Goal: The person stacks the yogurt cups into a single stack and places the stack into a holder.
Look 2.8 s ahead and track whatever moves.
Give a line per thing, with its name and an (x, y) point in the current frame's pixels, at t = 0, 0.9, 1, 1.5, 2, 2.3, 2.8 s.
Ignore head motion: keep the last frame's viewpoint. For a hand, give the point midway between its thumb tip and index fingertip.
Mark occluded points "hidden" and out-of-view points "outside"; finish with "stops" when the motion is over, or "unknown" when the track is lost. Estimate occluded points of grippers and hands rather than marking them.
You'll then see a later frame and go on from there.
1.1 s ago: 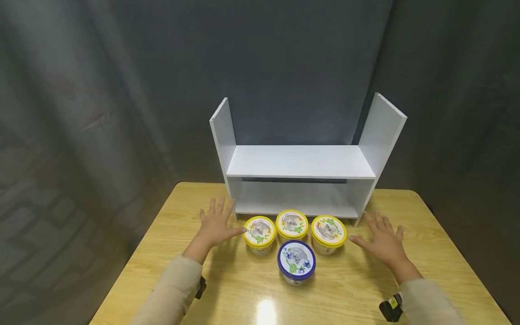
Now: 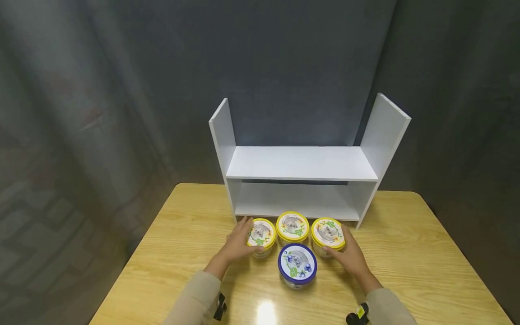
yellow-lidded yogurt cup: (262, 237) (262, 236) (261, 236) (257, 236) (256, 228) (258, 223) (272, 221)
left hand: (260, 235) (260, 238) (259, 237) (256, 236) (254, 228) (257, 223) (270, 220)

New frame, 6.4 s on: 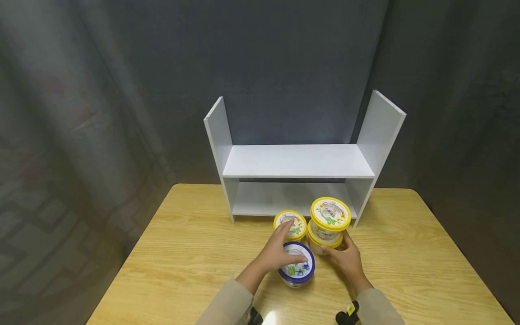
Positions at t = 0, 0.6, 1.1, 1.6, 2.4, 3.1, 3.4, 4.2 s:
blue-lidded yogurt cup: (297, 265) (297, 265) (295, 264) (295, 264) (295, 264) (297, 255) (298, 245) (308, 213)

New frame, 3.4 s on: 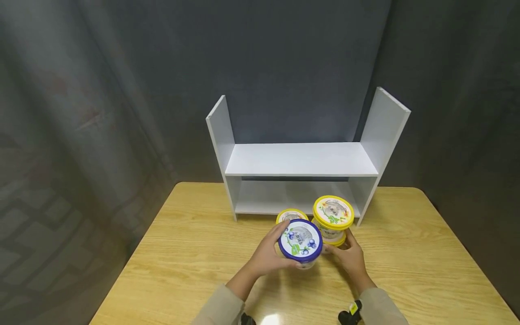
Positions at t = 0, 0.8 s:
blue-lidded yogurt cup: (301, 244) (310, 211)
left hand: (299, 243) (306, 211)

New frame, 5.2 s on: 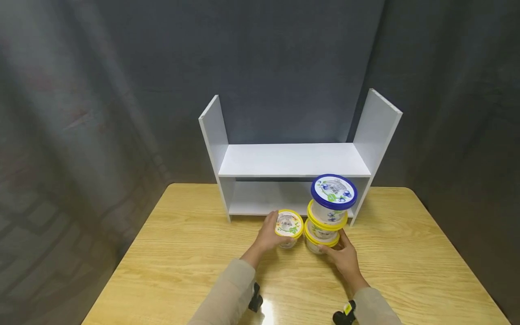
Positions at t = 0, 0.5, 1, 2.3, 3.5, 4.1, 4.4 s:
yellow-lidded yogurt cup: (288, 228) (288, 229) (287, 228) (285, 222) (281, 194) (295, 171) (307, 167)
left hand: (288, 226) (287, 228) (286, 228) (284, 220) (279, 190) (292, 166) (303, 161)

